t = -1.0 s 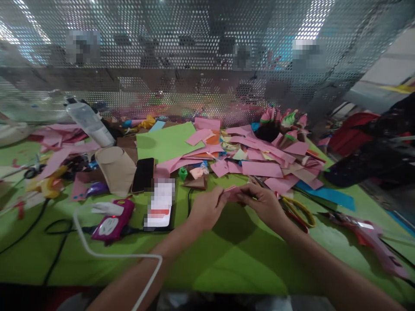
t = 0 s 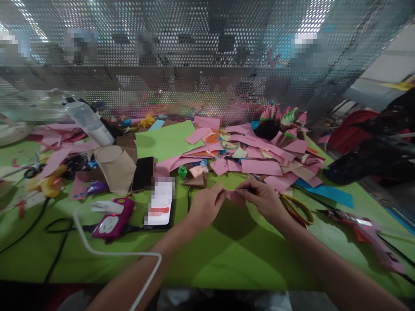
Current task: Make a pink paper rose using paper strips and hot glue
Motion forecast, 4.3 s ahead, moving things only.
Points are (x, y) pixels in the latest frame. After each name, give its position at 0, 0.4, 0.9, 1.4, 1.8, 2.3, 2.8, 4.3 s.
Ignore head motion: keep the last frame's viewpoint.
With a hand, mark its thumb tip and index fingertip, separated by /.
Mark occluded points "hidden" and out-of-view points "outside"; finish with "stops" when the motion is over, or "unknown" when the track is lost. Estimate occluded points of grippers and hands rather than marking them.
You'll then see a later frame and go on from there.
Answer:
pink paper triangle: (234, 196) (233, 194) (229, 188) (230, 190) (235, 189) (235, 193) (237, 200) (223, 211)
pink paper triangle: hidden hidden (228, 178) (231, 179) (235, 181) (235, 187) stops
thin yellow pencil: hidden hidden hidden hidden hidden hidden (263, 191) (234, 218)
left hand: (225, 192)/(223, 200) (223, 187)/(219, 198) (221, 197)/(230, 182) (217, 197)/(227, 186) (223, 189)/(226, 189) (224, 194)/(231, 197) (229, 197)/(231, 203) (222, 225)/(223, 222)
right hand: (236, 191)/(236, 191) (238, 189)/(240, 192) (237, 191)/(232, 184) (234, 188)/(228, 188) (255, 172)/(250, 167) (264, 193)/(263, 193) (267, 201)/(268, 197) (238, 222)/(229, 222)

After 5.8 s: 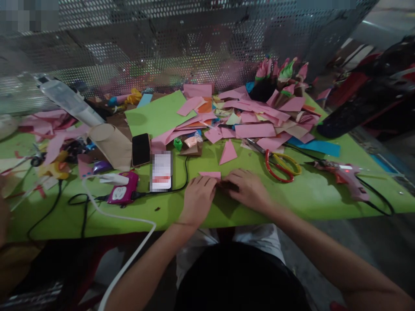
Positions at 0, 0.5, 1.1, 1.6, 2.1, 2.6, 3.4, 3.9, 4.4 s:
pink paper triangle: (211, 175) (212, 177) (211, 175) (219, 181) (219, 171) (221, 177) (220, 176) (224, 180) (225, 183)
thin yellow pencil: (224, 183) (221, 184) (227, 178) (241, 161) (245, 168) (241, 176) (232, 183) (234, 188) (231, 177)
left hand: (213, 186)/(216, 185) (209, 205)/(215, 198) (215, 195)/(218, 184) (206, 170)/(209, 177) (212, 169)/(205, 168) (212, 177)/(209, 167) (214, 183)/(218, 182) (221, 193)/(224, 191) (225, 192)/(226, 193)
right hand: (226, 187)/(221, 185) (223, 186)/(222, 186) (228, 181)/(222, 179) (232, 175)/(229, 167) (234, 174)/(234, 175) (236, 178)/(228, 169) (230, 185)/(221, 183) (235, 197)/(227, 191) (235, 181)/(227, 178)

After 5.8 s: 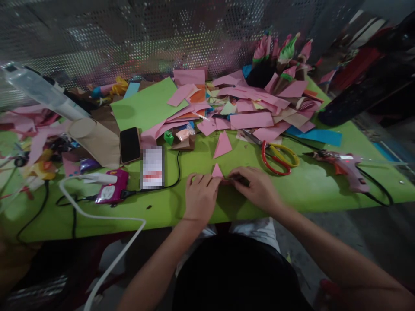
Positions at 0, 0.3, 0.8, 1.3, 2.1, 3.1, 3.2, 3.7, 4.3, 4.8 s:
left hand: (217, 183)/(220, 182) (218, 185)/(220, 188) (216, 194)/(222, 187) (217, 196)/(222, 186) (218, 199)/(224, 188) (222, 191)/(224, 180) (222, 190)/(224, 179) (222, 184)/(226, 173) (220, 183)/(221, 165) (221, 192)/(223, 174)
right hand: (233, 180)/(228, 180) (231, 181)/(227, 184) (230, 183)/(228, 184) (229, 183)/(229, 186) (229, 186)/(226, 188) (238, 188)/(227, 179) (237, 190)/(226, 182) (235, 192)/(222, 181) (232, 187)/(224, 178) (233, 186)/(223, 174)

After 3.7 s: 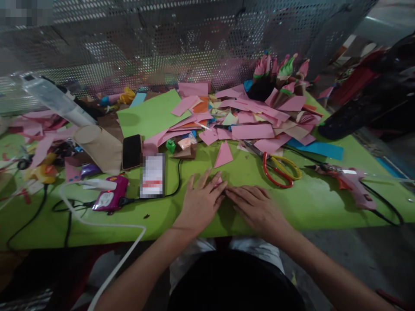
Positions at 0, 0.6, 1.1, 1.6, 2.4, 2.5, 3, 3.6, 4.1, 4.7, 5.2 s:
pink paper triangle: (218, 181) (219, 180) (219, 179) hidden hidden hidden hidden hidden hidden hidden (226, 175)
left hand: (223, 195)/(227, 183) (221, 194)/(223, 175) (221, 203)/(224, 185) (224, 200)/(224, 182) (225, 189)/(226, 172) (226, 187)/(225, 171) (226, 185)/(225, 170) (225, 188)/(225, 170) (226, 189)/(225, 170) (227, 189)/(225, 170) (224, 183)/(225, 166)
right hand: (236, 204)/(223, 192) (233, 199)/(224, 188) (234, 197)/(224, 185) (235, 199)/(224, 184) (233, 191)/(224, 176) (232, 190)/(225, 176) (231, 189)/(226, 175) (231, 188)/(226, 175) (232, 188)/(226, 175) (232, 186)/(225, 176) (235, 179)/(230, 173)

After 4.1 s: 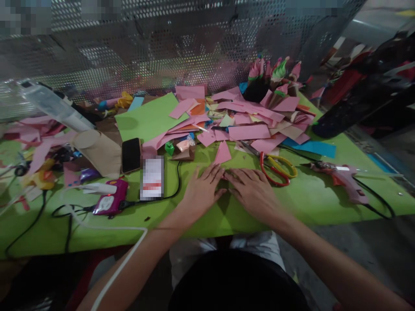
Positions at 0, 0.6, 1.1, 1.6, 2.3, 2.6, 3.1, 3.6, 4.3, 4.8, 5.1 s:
pink paper triangle: hidden hidden (226, 175) (215, 167) (202, 160) (209, 163) (212, 155) (208, 140) stops
pink paper triangle: (222, 154) (222, 154) (222, 154) (222, 154) (222, 154) (222, 154) (222, 154) (220, 157) (216, 164) (219, 174) (224, 177)
thin yellow pencil: hidden hidden (231, 176) (225, 168) (232, 189) stops
left hand: (225, 189)/(224, 170) (226, 189)/(224, 171) (223, 184)/(223, 167) (210, 174)/(215, 164) (202, 160)/(203, 160) (208, 164)/(208, 166) (198, 162)/(197, 154) (195, 161)/(196, 157) (208, 170)/(210, 170) (212, 177)/(213, 167) (205, 187)/(206, 177)
right hand: (231, 188)/(225, 175) (231, 186)/(224, 176) (233, 179)/(228, 173) (231, 167)/(228, 167) (241, 160)/(240, 159) (218, 167)/(221, 168) (221, 156)/(224, 159) (222, 154)/(228, 153) (219, 164)/(220, 143) (222, 169)/(220, 172) (216, 177)/(222, 178)

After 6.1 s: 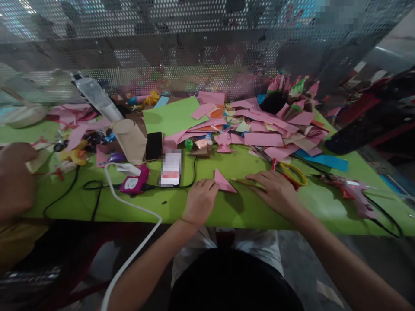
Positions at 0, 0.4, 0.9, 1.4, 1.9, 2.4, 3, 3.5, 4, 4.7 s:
thin yellow pencil: (249, 183) (246, 180) (234, 183) (234, 184) (233, 185) stops
left hand: (213, 190)/(219, 189) (217, 189)/(223, 187) (219, 188)/(222, 188) (217, 186)/(219, 186) (218, 186)/(220, 187) (217, 188)/(218, 188) (222, 189)/(222, 190) stops
right hand: (251, 185)/(244, 180) (251, 183)/(246, 183) (236, 184)/(231, 185) (235, 185)/(230, 186) (237, 187)/(227, 186) (234, 191)/(229, 190) (233, 189)/(230, 192) (236, 187)/(233, 189) (237, 186)/(234, 192) (233, 188)/(232, 191)

